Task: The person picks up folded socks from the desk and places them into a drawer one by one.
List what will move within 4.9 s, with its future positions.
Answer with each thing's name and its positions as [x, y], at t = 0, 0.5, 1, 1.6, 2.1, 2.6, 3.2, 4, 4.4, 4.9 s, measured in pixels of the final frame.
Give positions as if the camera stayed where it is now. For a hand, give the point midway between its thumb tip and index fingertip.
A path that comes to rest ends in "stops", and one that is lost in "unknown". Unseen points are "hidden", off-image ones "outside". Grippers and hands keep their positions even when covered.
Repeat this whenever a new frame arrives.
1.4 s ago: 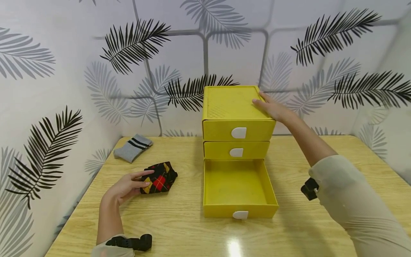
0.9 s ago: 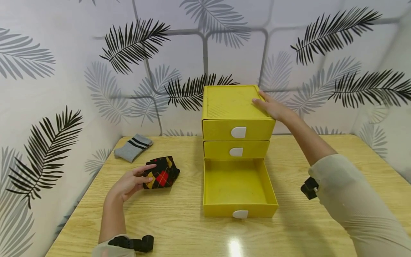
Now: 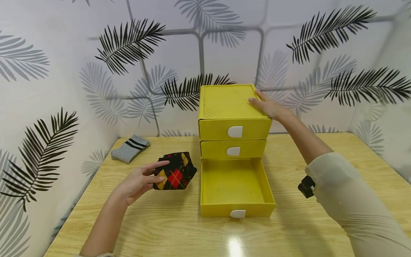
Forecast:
black argyle folded socks: [174, 171] [203, 175] [228, 177] [244, 185] stops
gray folded socks with black stripes: [130, 148] [130, 148] [130, 148] [130, 148] [130, 148] [130, 148] [130, 148] [133, 148] [138, 151] [151, 163]
left hand: [172, 166] [198, 168] [221, 169] [239, 177] [238, 179] [222, 166] [173, 146] [142, 151] [147, 156] [160, 168]

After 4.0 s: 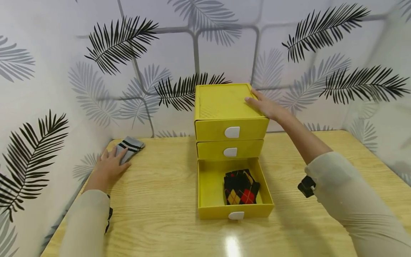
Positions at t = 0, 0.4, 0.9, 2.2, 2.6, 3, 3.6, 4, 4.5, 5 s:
gray folded socks with black stripes: [127, 151] [132, 154] [146, 166] [151, 172] [152, 174] [156, 174] [161, 171] [171, 171] [189, 178] [208, 180]
left hand: [137, 153] [142, 158] [156, 170] [158, 166] [159, 168] [158, 166] [162, 164] [172, 164] [187, 169] [204, 170]

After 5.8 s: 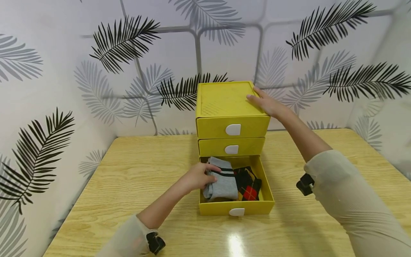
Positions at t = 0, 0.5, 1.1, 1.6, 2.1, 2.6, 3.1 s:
black argyle folded socks: [245, 185] [245, 185] [245, 185] [245, 185] [247, 177] [246, 170] [245, 163]
gray folded socks with black stripes: [220, 181] [220, 187] [220, 187] [220, 187] [219, 178] [219, 170] [218, 164]
yellow drawer with white pull tab: [235, 186] [235, 186] [235, 186] [237, 188] [236, 180] [235, 174] [233, 169]
left hand: [220, 172] [211, 169] [251, 215] [242, 205] [240, 195] [239, 184] [235, 173]

